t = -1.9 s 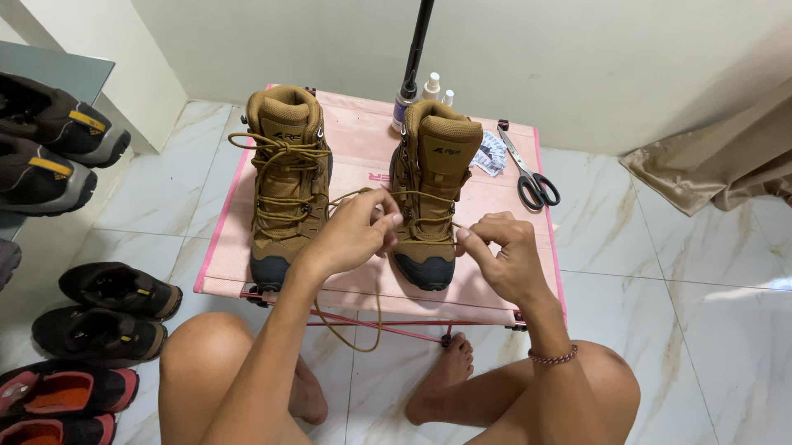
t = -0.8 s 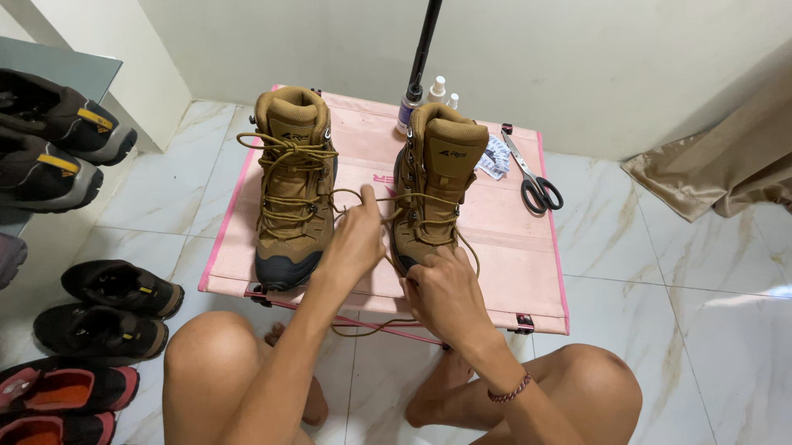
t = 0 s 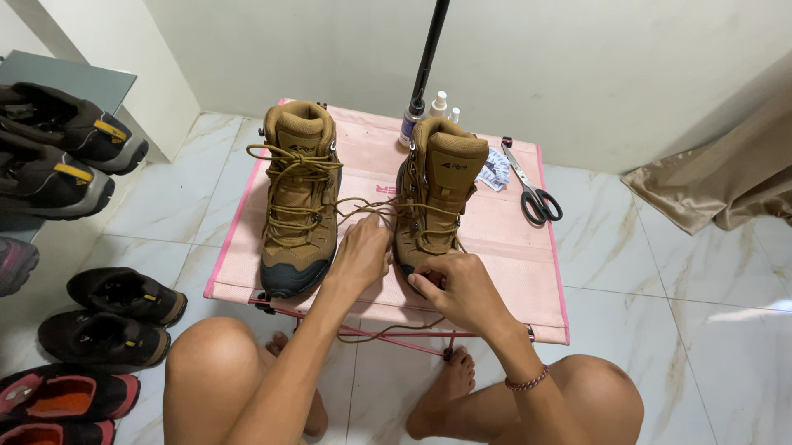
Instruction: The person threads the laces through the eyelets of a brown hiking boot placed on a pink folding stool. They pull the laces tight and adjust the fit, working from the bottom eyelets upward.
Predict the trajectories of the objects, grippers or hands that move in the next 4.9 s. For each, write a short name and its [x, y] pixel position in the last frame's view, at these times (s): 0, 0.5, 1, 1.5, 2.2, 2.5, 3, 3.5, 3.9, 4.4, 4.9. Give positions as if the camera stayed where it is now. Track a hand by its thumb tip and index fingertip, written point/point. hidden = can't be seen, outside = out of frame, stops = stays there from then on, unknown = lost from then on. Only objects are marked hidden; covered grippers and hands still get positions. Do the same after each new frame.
left hand: [386, 255]/[382, 248] [380, 269]/[375, 254] [409, 270]/[408, 274] [420, 240]/[426, 243] [414, 240]/[414, 243] [416, 242]/[418, 240] [414, 234]/[413, 234] [413, 241]/[412, 244] [410, 227]/[414, 222] [418, 221]/[419, 224] [413, 195]/[418, 197]
right hand: [414, 278]/[414, 277] [415, 274]/[414, 273] [420, 243]/[416, 235] [421, 254]/[429, 239] [450, 242]/[446, 233] [447, 242]/[444, 234] [446, 241]/[440, 237] [449, 239]/[444, 234] [499, 221]/[496, 215] [462, 237]/[461, 232] [441, 237]/[450, 233]

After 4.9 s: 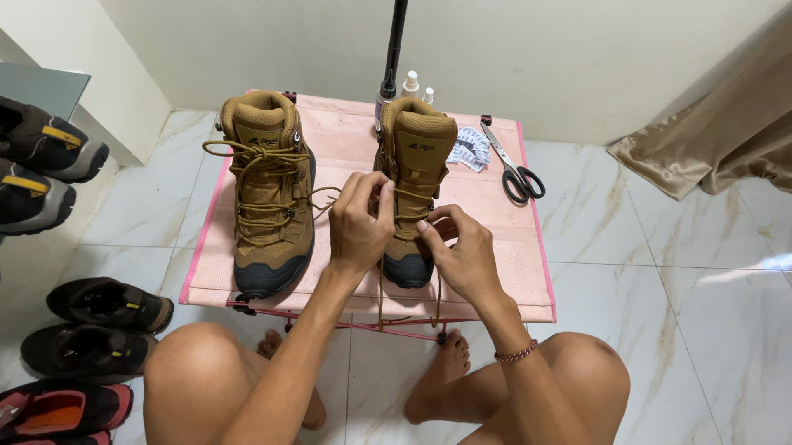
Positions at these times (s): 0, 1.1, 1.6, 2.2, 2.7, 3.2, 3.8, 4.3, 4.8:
brown bootlace: [406, 219] [401, 224] [396, 223] [400, 222] [407, 208] [407, 206] [406, 205] [412, 201] [413, 198]
left hand: [386, 183]/[391, 184] [392, 200]/[391, 203] [377, 166]/[374, 171] [396, 203]/[391, 204] [406, 192]/[408, 193] [411, 210]/[407, 195] [400, 213]/[396, 198] [391, 195]/[403, 189] [387, 201]/[392, 202]
right hand: [419, 224]/[429, 219] [396, 251]/[395, 241] [389, 249]/[386, 251] [400, 247]/[398, 247] [415, 219]/[418, 196] [406, 213]/[401, 204] [418, 196]/[412, 195] [437, 185]/[429, 184] [441, 186]/[435, 184]

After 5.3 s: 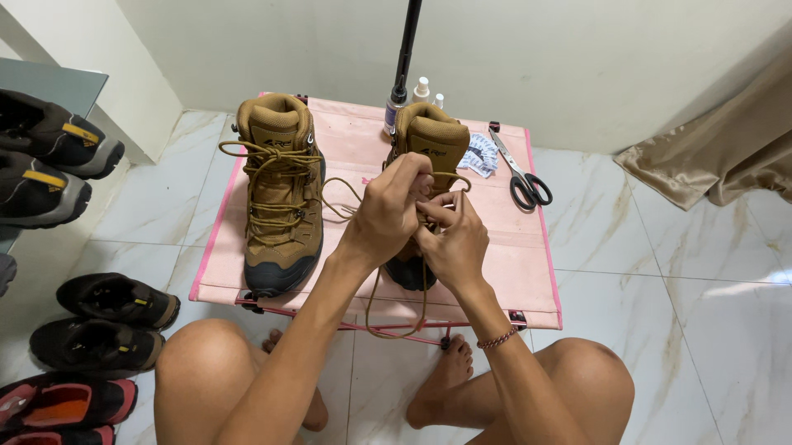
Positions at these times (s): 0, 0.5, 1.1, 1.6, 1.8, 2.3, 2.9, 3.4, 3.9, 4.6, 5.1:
left hand: [417, 177]/[431, 182] [408, 209]/[406, 205] [414, 170]/[417, 180] [405, 213]/[402, 207] [402, 209]/[402, 207] [376, 195]/[397, 187] [403, 197]/[409, 201] [404, 204]/[411, 201] [402, 207]/[407, 202] [395, 201]/[400, 205] [397, 196]/[404, 195]
right hand: [415, 216]/[416, 205] [442, 189]/[436, 188] [403, 221]/[414, 202] [434, 195]/[432, 192] [445, 193]/[440, 192] [414, 218]/[424, 194] [401, 210]/[406, 195] [400, 210]/[404, 202] [418, 195]/[418, 192] [443, 195]/[444, 191] [471, 190]/[466, 188]

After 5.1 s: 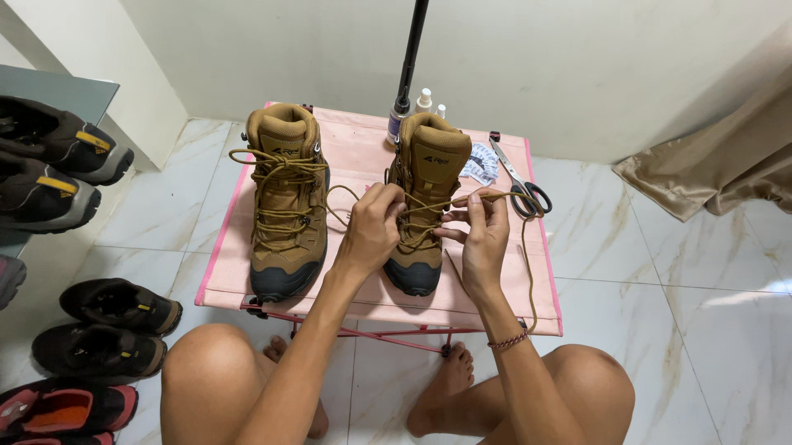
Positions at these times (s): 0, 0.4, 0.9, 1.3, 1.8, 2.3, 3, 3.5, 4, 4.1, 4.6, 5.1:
brown bootlace: [431, 206] [430, 205] [433, 206] [428, 203] [434, 210] [433, 221] [433, 216] [433, 211] [434, 223] [436, 221] [435, 204] [435, 218]
left hand: [402, 202]/[409, 201] [406, 208]/[410, 209] [406, 213]/[405, 209] [393, 205]/[409, 207] [412, 227]/[412, 203] [411, 232]/[408, 213] [408, 237]/[406, 216] [415, 232]/[422, 226] [416, 232]/[419, 218] [422, 229]/[423, 205] [415, 210]/[416, 205] [405, 228]/[420, 230]
right hand: [474, 196]/[469, 195] [470, 196]/[468, 194] [499, 197]/[490, 197] [440, 204]/[443, 198] [457, 203]/[454, 202] [468, 212]/[468, 212] [490, 199]/[483, 199] [496, 198]/[487, 199] [494, 207]/[486, 208] [511, 199]/[499, 197] [449, 275]/[464, 272] [477, 227]/[478, 204]

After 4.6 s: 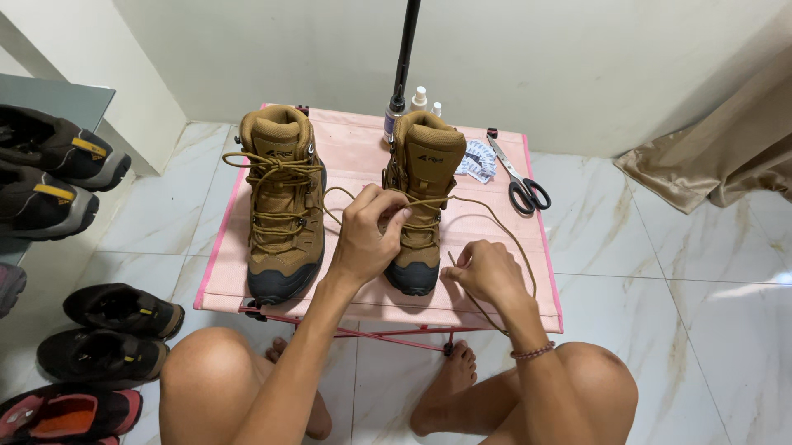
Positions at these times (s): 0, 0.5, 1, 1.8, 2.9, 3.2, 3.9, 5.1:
brown bootlace: [429, 203] [429, 217] [428, 224] [425, 212] [446, 226] [443, 221] stops
left hand: [409, 210]/[409, 205] [400, 229]/[414, 229] [403, 220]/[415, 212] [379, 196]/[384, 193] [435, 202]/[387, 164] [443, 201]/[388, 169] [438, 203]/[394, 175] [438, 205]/[395, 172]
right hand: [446, 274]/[461, 271] [472, 226]/[473, 202] [439, 241]/[438, 230] [433, 215]/[442, 208] [460, 221]/[442, 212] [448, 225]/[444, 219] [439, 220]/[439, 214] [441, 209]/[448, 192]

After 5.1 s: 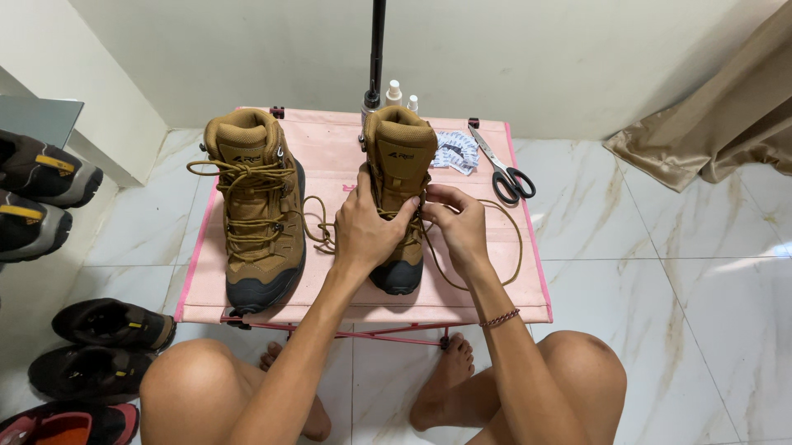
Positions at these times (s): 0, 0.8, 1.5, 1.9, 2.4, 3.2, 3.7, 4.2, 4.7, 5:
brown hiking boot: [400, 198] [394, 196] [395, 197] [396, 198] [381, 196] [394, 198] stops
brown bootlace: [422, 214] [420, 211] [418, 218] [418, 217] [407, 212] [403, 229] [392, 233] [378, 219] stops
left hand: [416, 201]/[372, 170] [414, 200]/[372, 172] [411, 201]/[368, 165] [411, 201]/[368, 165] [386, 196]/[359, 166] [399, 227]/[389, 165] [380, 225]/[371, 172] [385, 228]/[383, 225] stops
right hand: [422, 205]/[429, 186] [422, 189]/[419, 182] [420, 215]/[429, 197] [422, 216]/[432, 197] [411, 206]/[426, 193] [408, 227]/[415, 213] [425, 211]/[469, 175] [413, 212]/[466, 160] stops

